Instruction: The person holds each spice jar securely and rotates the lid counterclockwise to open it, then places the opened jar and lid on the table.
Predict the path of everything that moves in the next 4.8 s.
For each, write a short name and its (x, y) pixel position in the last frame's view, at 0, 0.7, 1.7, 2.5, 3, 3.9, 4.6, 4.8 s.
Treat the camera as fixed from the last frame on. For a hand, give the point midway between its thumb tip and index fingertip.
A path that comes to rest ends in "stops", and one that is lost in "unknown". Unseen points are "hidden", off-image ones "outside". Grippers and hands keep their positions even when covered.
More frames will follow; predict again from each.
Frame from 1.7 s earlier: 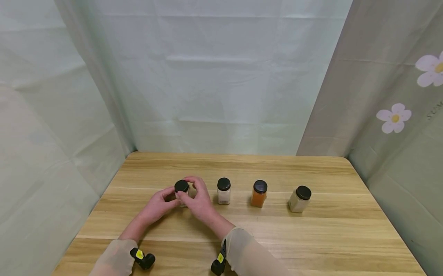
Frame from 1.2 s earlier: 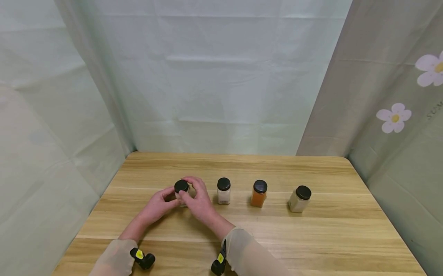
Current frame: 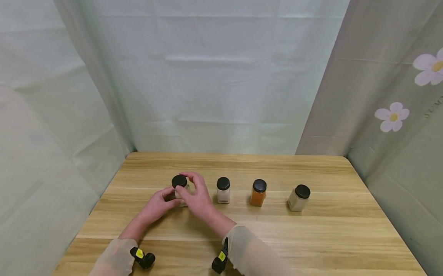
black spice jar lid: (179, 181) (184, 182) (181, 204) (182, 234) stops
right hand: (170, 180) (173, 183) (170, 205) (172, 238) (169, 239) (167, 237) (194, 219) (201, 212)

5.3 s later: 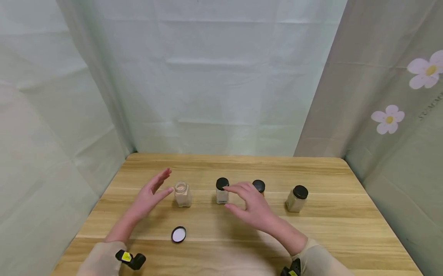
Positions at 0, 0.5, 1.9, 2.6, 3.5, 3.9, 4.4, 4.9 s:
left hand: (162, 179) (168, 175) (214, 189) stops
right hand: (216, 198) (224, 189) (213, 182) stops

